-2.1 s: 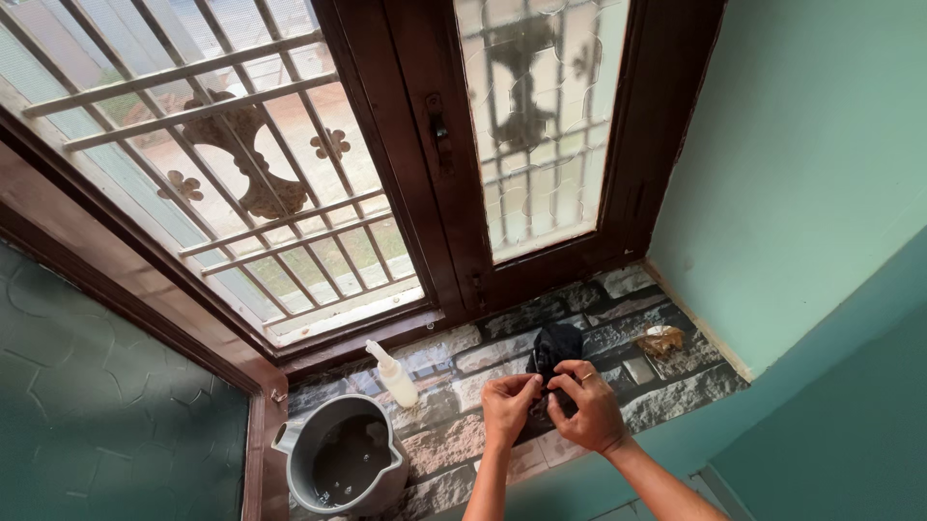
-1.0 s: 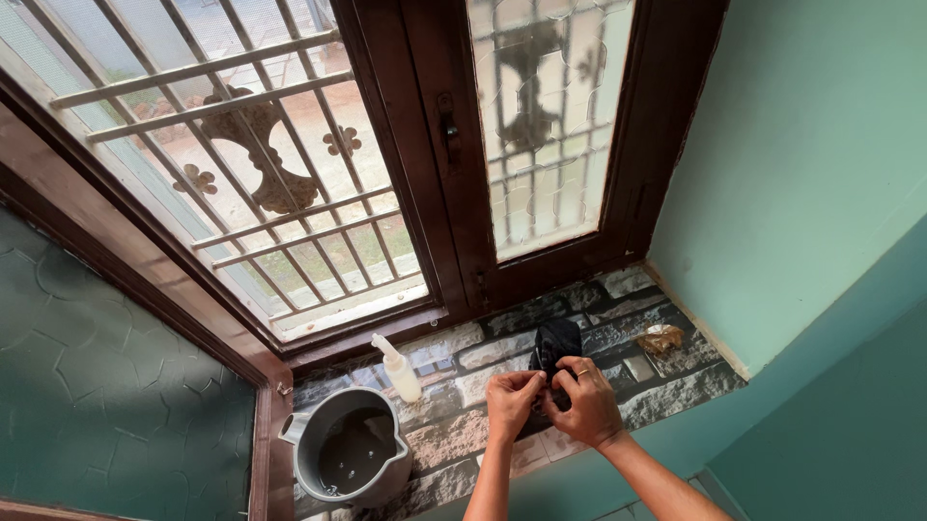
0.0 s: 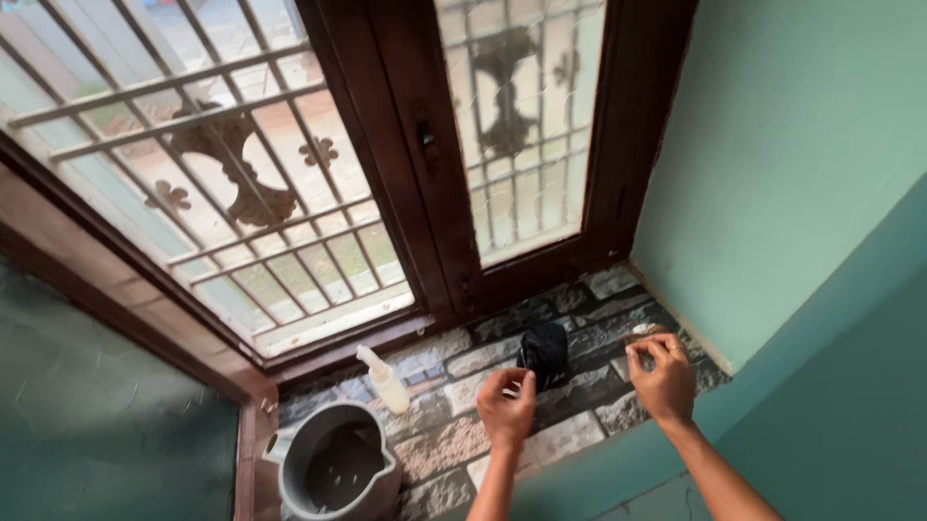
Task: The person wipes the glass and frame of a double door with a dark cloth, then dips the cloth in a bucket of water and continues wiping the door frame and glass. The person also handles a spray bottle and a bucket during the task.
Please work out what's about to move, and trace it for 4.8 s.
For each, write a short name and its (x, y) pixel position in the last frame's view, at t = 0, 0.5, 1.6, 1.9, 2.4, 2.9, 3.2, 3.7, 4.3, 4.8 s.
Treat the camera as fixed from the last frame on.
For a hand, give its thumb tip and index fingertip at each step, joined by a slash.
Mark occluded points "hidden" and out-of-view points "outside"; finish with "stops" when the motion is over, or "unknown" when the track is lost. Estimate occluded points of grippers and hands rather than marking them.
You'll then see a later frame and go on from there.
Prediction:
dark cloth with white stripes: (543, 352) (543, 352) (543, 352) (543, 352) (543, 352) (543, 352) (539, 359) (523, 360) (511, 372) (494, 360)
left hand: (529, 374)/(525, 377) (630, 350)/(641, 336) (625, 375)/(651, 351) (619, 371)/(644, 355) (625, 374)/(646, 357) (574, 353)/(583, 330) (519, 363)/(514, 351) (492, 347)/(490, 345) (453, 309)/(456, 313) (406, 293)/(411, 298)
right hand: (630, 349)/(637, 351) (658, 343)/(662, 342) (657, 361)/(663, 358) (657, 363)/(661, 361) (660, 368)/(665, 358) (605, 344)/(605, 337) (536, 370)/(539, 345) (550, 323)/(547, 324) (530, 324)/(526, 319) (547, 323)/(548, 332)

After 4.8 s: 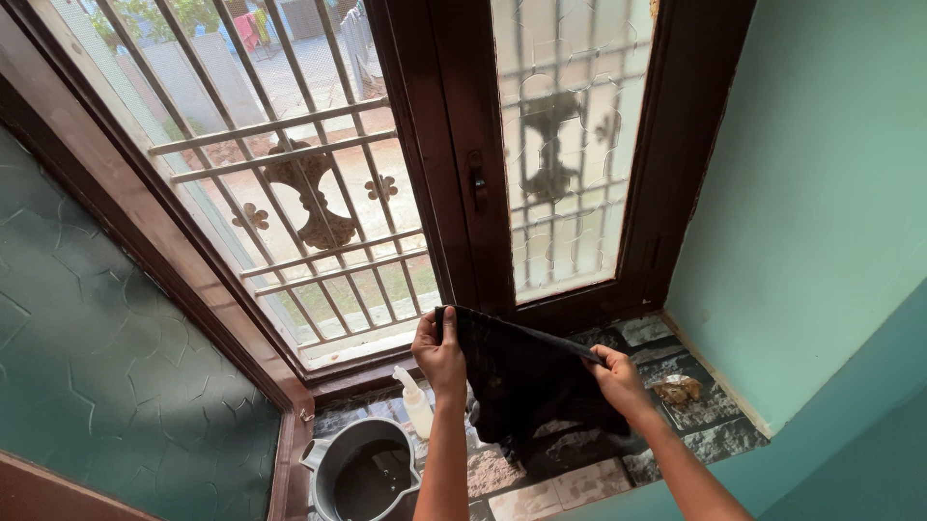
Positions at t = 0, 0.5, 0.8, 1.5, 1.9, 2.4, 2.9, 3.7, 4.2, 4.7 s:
dark cloth with white stripes: (529, 384) (537, 393) (546, 395) (554, 400) (555, 391) (557, 379) (533, 371) (545, 293) (556, 248) (567, 169)
left hand: (450, 310)/(454, 316) (490, 380)/(488, 359) (492, 428)/(500, 405) (500, 405)/(500, 394) (477, 381)/(470, 384) (462, 364)/(466, 369) (458, 377)/(456, 380) (531, 288)/(509, 259) (539, 262)/(528, 234) (549, 189)/(538, 152)
right hand: (581, 354)/(582, 365) (572, 379)/(565, 375) (512, 440)/(519, 410) (591, 379)/(577, 377) (590, 376)/(584, 358) (619, 363)/(623, 355) (611, 363)/(612, 365) (603, 301)/(604, 281) (561, 258)/(580, 232) (569, 186)/(602, 150)

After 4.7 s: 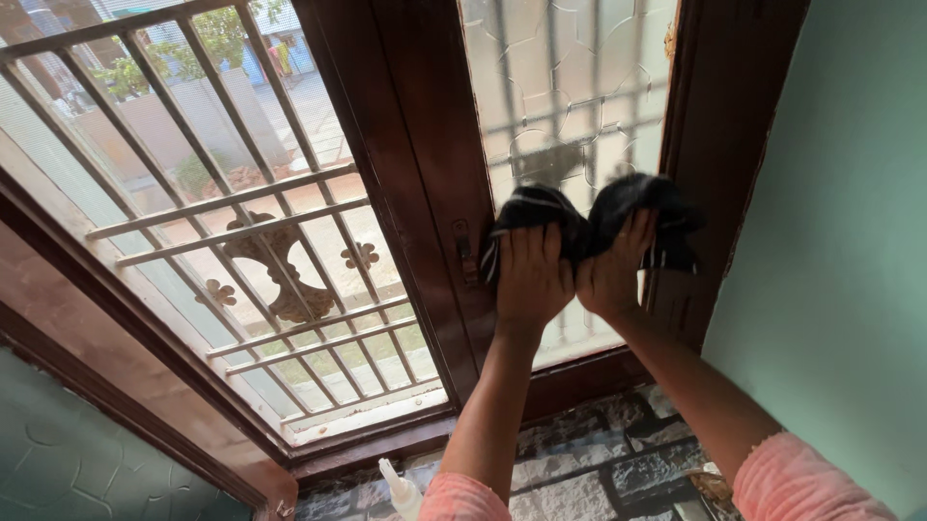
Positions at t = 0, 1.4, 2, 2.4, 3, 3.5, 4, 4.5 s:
dark cloth with white stripes: (585, 226) (570, 34) (513, 39) (495, 39) (494, 40) (492, 38) (498, 43) (498, 44)
left hand: (564, 260)/(550, 218) (542, 90)/(498, 21) (510, 103)/(467, 48) (489, 112)/(459, 69) (492, 106)/(460, 70) (508, 102)/(462, 67) (519, 110)/(472, 70) (530, 116)/(480, 78)
right hand: (587, 253)/(625, 212) (573, 61)/outside (506, 105)/(501, 27) (499, 107)/(482, 27) (494, 97)/(490, 18) (478, 85)/(482, 5) (499, 103)/(490, 27) (510, 109)/(494, 34)

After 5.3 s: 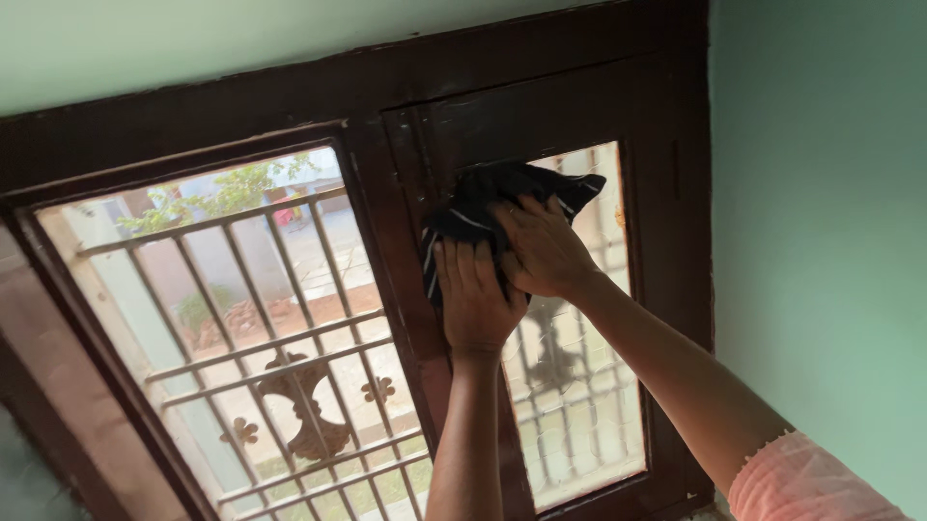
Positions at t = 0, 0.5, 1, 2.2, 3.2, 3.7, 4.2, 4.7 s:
dark cloth with white stripes: (495, 211) (532, 227) (583, 211) (590, 262) (587, 273) (586, 271) (586, 265) (588, 281)
left hand: (510, 271)/(481, 236) (522, 266)/(495, 233) (568, 246)/(540, 208) (587, 290)/(570, 256) (578, 329)/(562, 292) (579, 330)/(563, 294) (579, 327)/(565, 295) (580, 338)/(564, 303)
right hand: (510, 258)/(495, 207) (535, 245)/(559, 187) (577, 223)/(624, 176) (591, 287)/(603, 259) (597, 281)/(611, 264) (595, 276)/(613, 259) (594, 264)/(613, 247) (599, 285)/(612, 269)

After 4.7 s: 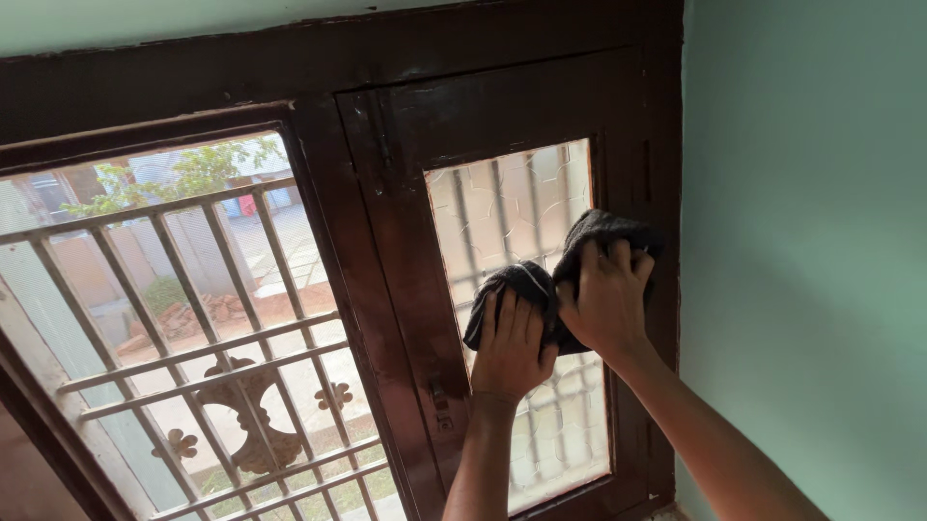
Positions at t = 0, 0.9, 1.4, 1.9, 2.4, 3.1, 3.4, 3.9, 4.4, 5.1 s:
dark cloth with white stripes: (558, 279) (557, 278) (561, 302) (560, 270) (561, 282) (562, 281) (558, 281) (562, 277) (559, 299) (557, 290)
right hand: (569, 284)/(583, 267) (565, 280)/(584, 268) (572, 304)/(586, 286) (568, 266)/(582, 242) (571, 276)/(587, 253) (570, 285)/(585, 252) (569, 283)/(585, 256) (573, 276)/(590, 244) (571, 294)/(590, 261) (574, 287)/(586, 260)

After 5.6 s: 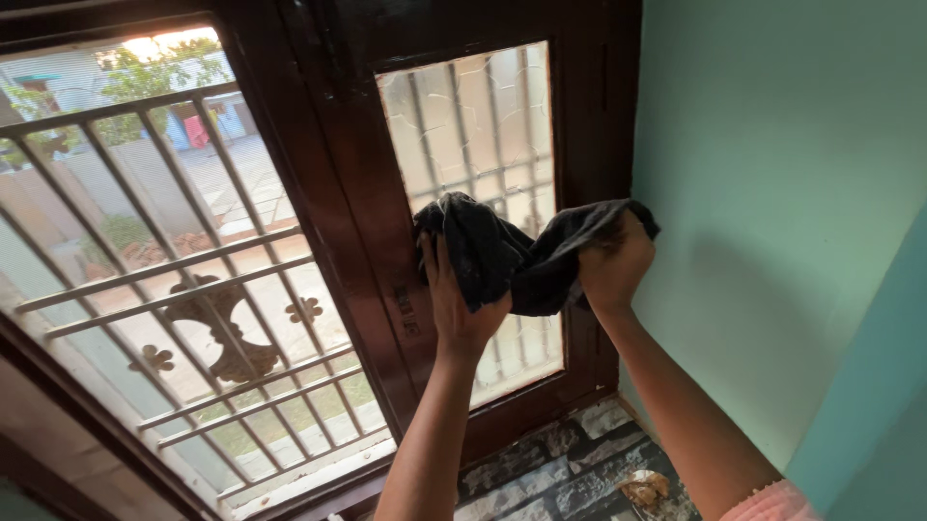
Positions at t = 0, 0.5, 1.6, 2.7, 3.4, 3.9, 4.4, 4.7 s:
dark cloth with white stripes: (521, 258) (497, 221) (441, 142) (391, 167) (435, 231) (453, 271) (467, 300) (472, 316)
left hand: (501, 265)/(482, 229) (485, 248)/(465, 205) (448, 185)/(404, 146) (375, 211)/(355, 162) (448, 285)/(416, 232) (457, 319)/(438, 269) (457, 345)/(455, 305) (467, 353)/(458, 313)
right hand: (594, 227)/(594, 224) (499, 219)/(520, 183) (408, 158)/(404, 102) (372, 182)/(370, 124) (419, 252)/(413, 207) (435, 295)/(438, 245) (453, 322)/(460, 273) (460, 336)/(468, 293)

